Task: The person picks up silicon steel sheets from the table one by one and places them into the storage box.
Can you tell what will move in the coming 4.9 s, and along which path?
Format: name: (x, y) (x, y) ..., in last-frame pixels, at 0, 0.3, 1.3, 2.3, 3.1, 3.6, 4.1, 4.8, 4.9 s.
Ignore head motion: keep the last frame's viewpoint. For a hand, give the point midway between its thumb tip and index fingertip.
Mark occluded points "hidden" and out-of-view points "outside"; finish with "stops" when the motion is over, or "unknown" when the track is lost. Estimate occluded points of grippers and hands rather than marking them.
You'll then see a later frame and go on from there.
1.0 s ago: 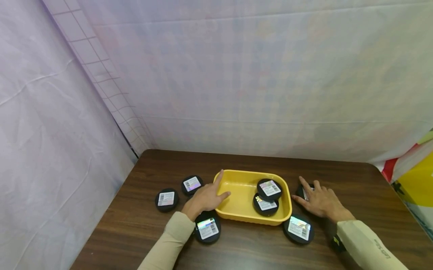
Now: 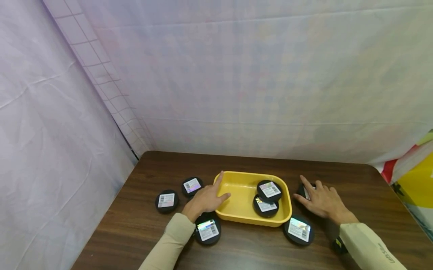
black round disc with white label: (308, 194) (308, 192) (306, 189) (301, 185) (298, 183) (298, 183) (295, 184) (285, 187) (283, 188)
right hand: (301, 184) (301, 182) (300, 180) (295, 175) (292, 174) (292, 175) (290, 175) (279, 180) (277, 182)

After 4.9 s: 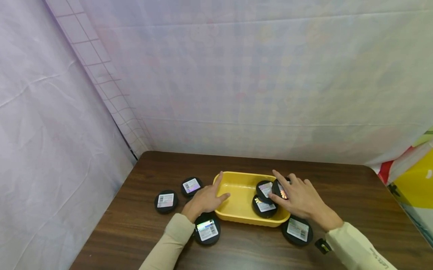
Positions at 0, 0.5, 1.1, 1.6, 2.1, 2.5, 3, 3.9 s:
black round disc with white label: (282, 188) (274, 194) (268, 199) (268, 201) (268, 201) stops
right hand: (276, 182) (267, 187) (261, 192) stops

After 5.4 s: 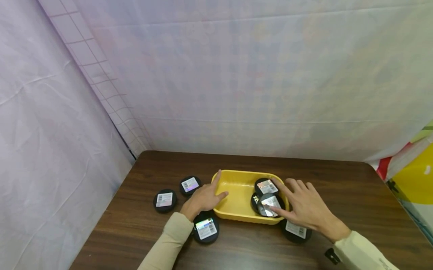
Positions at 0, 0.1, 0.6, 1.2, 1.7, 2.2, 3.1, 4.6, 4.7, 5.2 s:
black round disc with white label: (296, 229) (296, 229) (296, 229) (296, 229) (296, 229) (296, 229) (296, 229) (291, 221) (292, 220) (293, 216)
right hand: (276, 192) (278, 192) (284, 194) (288, 199) (288, 205) (287, 211) (285, 218) (286, 214) (286, 213) (288, 209)

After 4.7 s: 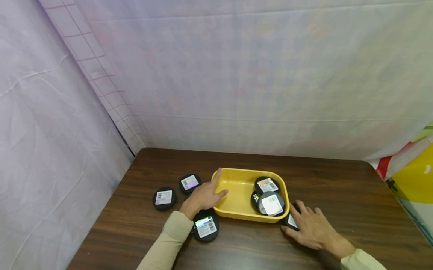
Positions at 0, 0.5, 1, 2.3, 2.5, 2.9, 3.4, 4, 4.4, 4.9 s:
black round disc with white label: (294, 221) (295, 216) (297, 214) (306, 203) (307, 202) (309, 196) (310, 190) (308, 187) (306, 185) (304, 184)
right hand: (286, 212) (288, 208) (289, 203) (298, 192) (299, 191) (301, 185) (302, 179) (301, 176) (299, 174) (297, 174)

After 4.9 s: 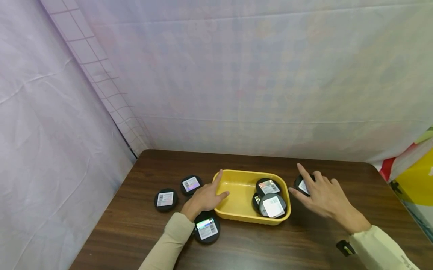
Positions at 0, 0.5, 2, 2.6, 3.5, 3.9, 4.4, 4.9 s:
black round disc with white label: (305, 185) (301, 184) (286, 180) (280, 179) (272, 179) (271, 178) stops
right hand: (298, 175) (294, 174) (280, 171) (274, 171) (266, 171) (264, 171) stops

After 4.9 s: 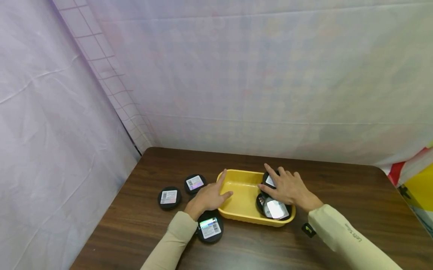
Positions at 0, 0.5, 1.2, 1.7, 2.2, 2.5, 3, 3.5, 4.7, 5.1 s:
right hand: (267, 173) (265, 175) (274, 173) (286, 175) (283, 180) (284, 180) stops

